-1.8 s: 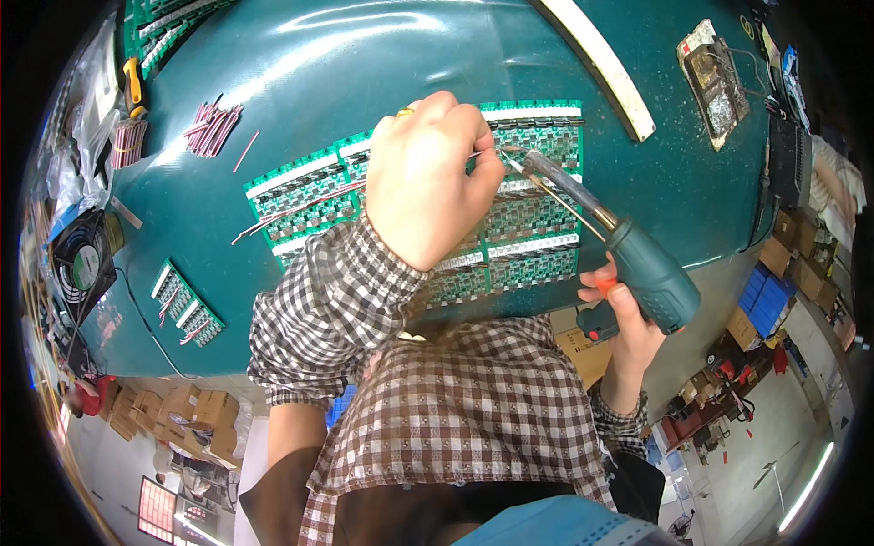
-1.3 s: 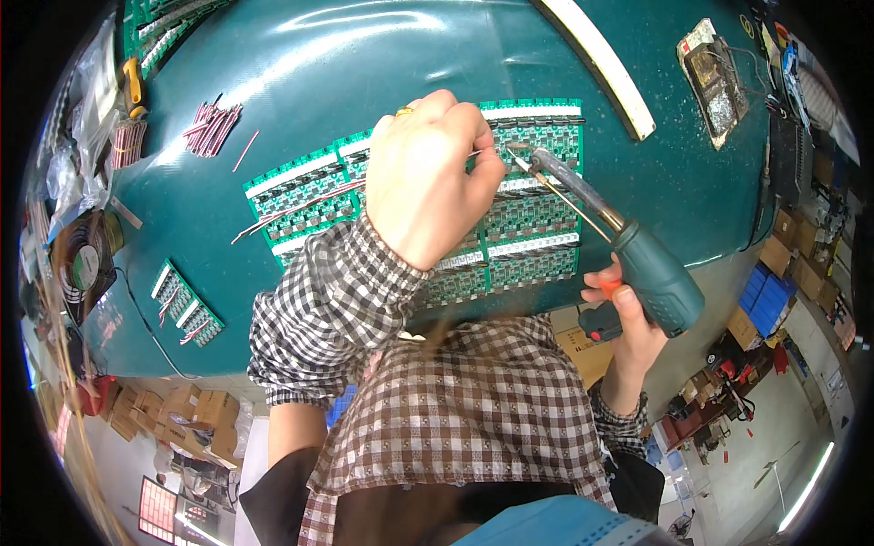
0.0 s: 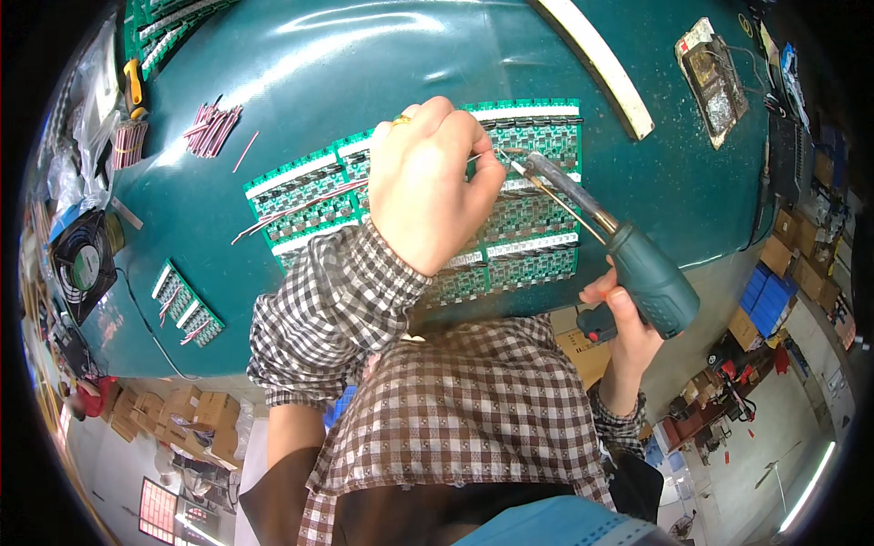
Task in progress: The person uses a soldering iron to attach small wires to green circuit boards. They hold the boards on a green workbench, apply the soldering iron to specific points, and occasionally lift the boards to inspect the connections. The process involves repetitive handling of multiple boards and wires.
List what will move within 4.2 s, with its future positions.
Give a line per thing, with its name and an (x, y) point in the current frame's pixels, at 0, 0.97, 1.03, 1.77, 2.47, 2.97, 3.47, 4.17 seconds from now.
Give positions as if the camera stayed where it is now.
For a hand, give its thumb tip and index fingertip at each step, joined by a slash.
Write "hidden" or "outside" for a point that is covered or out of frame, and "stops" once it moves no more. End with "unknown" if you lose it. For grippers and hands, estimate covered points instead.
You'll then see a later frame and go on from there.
green soldering gun: (632, 254) (636, 254) (635, 254) (631, 252) (636, 255) (635, 256) (654, 253) (650, 253)
right hand: (610, 287)/(613, 267) (614, 287)/(618, 258) (614, 286)/(618, 255) (607, 285)/(615, 264) (612, 286)/(615, 273) (612, 287)/(616, 270) (635, 285)/(631, 250) (631, 283)/(626, 251)

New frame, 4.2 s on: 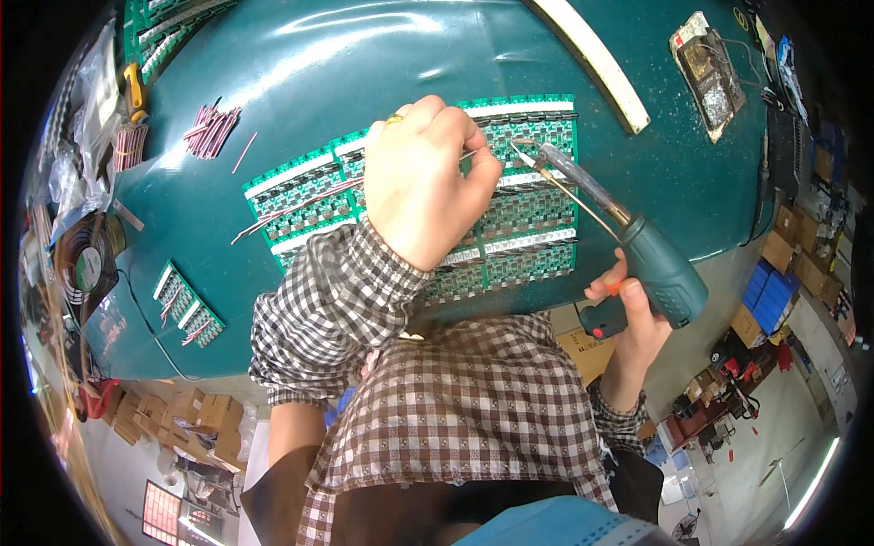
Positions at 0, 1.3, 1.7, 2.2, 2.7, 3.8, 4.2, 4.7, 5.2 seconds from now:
green soldering gun: (649, 247) (676, 238) (676, 237) (664, 244) (651, 241) (716, 273) (692, 270) (685, 267) (686, 242)
left hand: (473, 150)/(470, 151) (463, 193)/(493, 154) (458, 192)/(493, 153) (457, 166)/(473, 145) (469, 156)/(469, 151) (581, 190)/(583, 159) (568, 159)/(578, 156) (563, 161)/(574, 153) (469, 160)/(467, 149)
right hand: (629, 278)/(624, 246) (667, 269)/(647, 237) (667, 269)/(647, 238) (650, 277)/(639, 244) (639, 275)/(630, 242) (711, 305)/(685, 262) (690, 307)/(657, 268) (686, 303)/(651, 265) (674, 276)/(658, 245)

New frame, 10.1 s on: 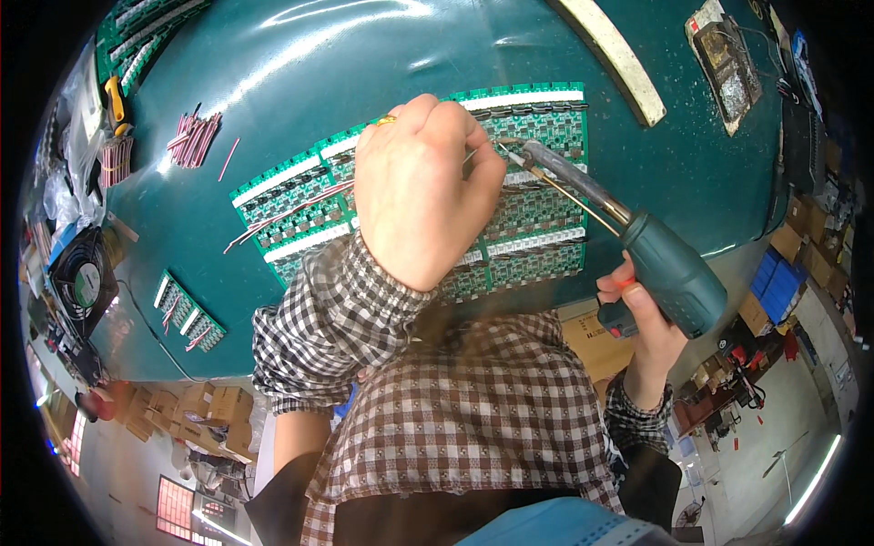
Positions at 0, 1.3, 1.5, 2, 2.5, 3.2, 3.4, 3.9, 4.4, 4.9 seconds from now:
green soldering gun: (650, 243) (655, 248) (654, 249) (651, 251) (649, 249) (651, 253) (648, 251) (648, 251) (671, 250) (711, 239)
short pink wire: (471, 156) (470, 156) (471, 156) (471, 155) (472, 155) (472, 155) (472, 154) (474, 155) (472, 154) (492, 170)
left hand: (474, 151)/(471, 146) (472, 153)/(466, 152) (473, 151)/(467, 150) (479, 149)/(470, 146) (480, 150)/(471, 147) (476, 152)/(468, 152) (476, 152)/(468, 152) (476, 152)/(468, 153) (474, 155)/(468, 152) (486, 118)/(477, 82)
right hand: (627, 283)/(631, 247) (632, 292)/(636, 253) (633, 289)/(632, 253) (628, 289)/(631, 251) (624, 289)/(629, 252) (626, 290)/(631, 256) (619, 292)/(625, 261) (623, 290)/(627, 256) (649, 290)/(644, 256) (712, 265)/(682, 240)

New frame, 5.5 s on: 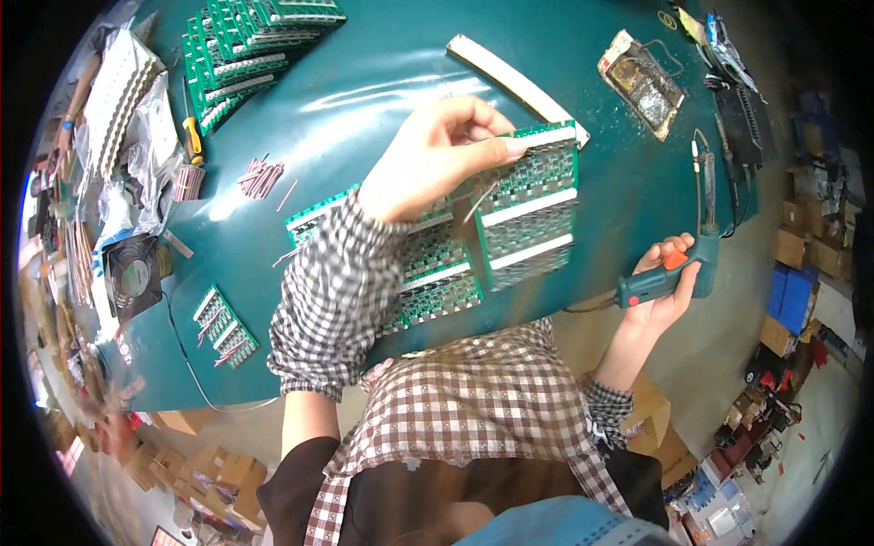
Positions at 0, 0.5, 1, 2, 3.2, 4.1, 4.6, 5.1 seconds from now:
green soldering gun: (706, 248) (758, 234) (779, 259) (771, 270) (649, 231) (625, 243) (626, 247) (615, 213)
green circuit board panel: (527, 207) (562, 217) (559, 239) (578, 243) (503, 206) stops
short pink wire: (479, 202) (481, 271) (471, 295) (484, 298) hidden hidden hidden (442, 181)
left hand: (515, 153)/(507, 140) (427, 182)/(428, 159) (410, 203)/(415, 180) (436, 211)/(437, 186) (480, 139)/(464, 125) (466, 151)/(462, 133) (455, 175)/(453, 130) (435, 326)/(434, 265)
right hand: (697, 267)/(686, 240) (715, 262)/(732, 217) (727, 301)/(753, 240) (716, 306)/(746, 256) (631, 255)/(628, 231) (602, 263)/(601, 242) (603, 267)/(605, 246) (598, 238)/(593, 214)

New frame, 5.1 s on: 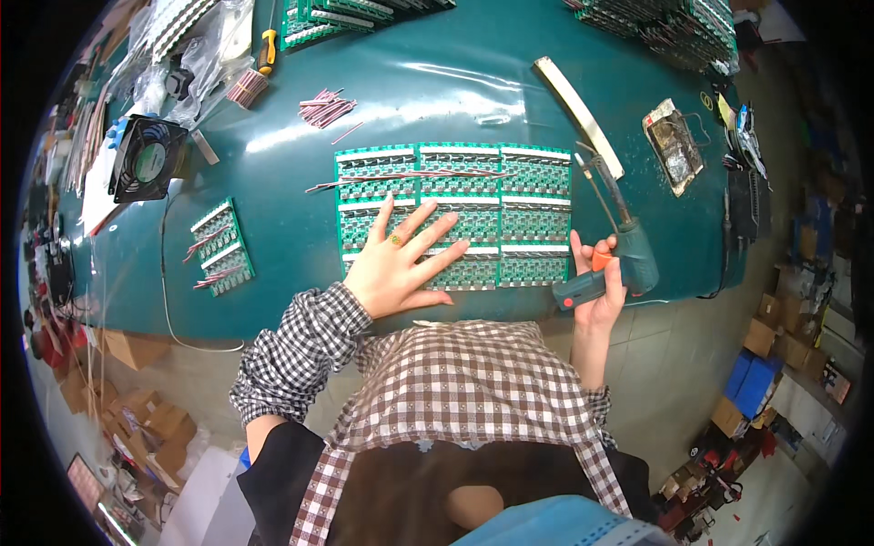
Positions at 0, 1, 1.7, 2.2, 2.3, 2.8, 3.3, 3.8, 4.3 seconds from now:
green soldering gun: (631, 243) (661, 234) (632, 243) (645, 240) (646, 234) (656, 227) (627, 196) (634, 206) (664, 213)
short pink wire: (347, 134) (347, 134) (347, 134) (347, 134) (347, 134) (449, 170) (564, 225) (563, 232) (583, 232)
left hand: (447, 304)/(466, 244) (521, 197)/(527, 143) (503, 141)/(513, 138) (424, 147)/(425, 129) (358, 147)/(353, 133) (345, 130)/(338, 129) (531, 243)/(549, 222) (549, 248)/(558, 225) (665, 398)/(686, 410)
right hand: (612, 260)/(611, 240) (669, 262)/(636, 241) (625, 282)/(598, 247) (641, 276)/(612, 243) (647, 268)/(618, 238) (661, 258)/(631, 235) (578, 238)/(602, 202) (577, 237)/(606, 206) (604, 237)/(633, 212)

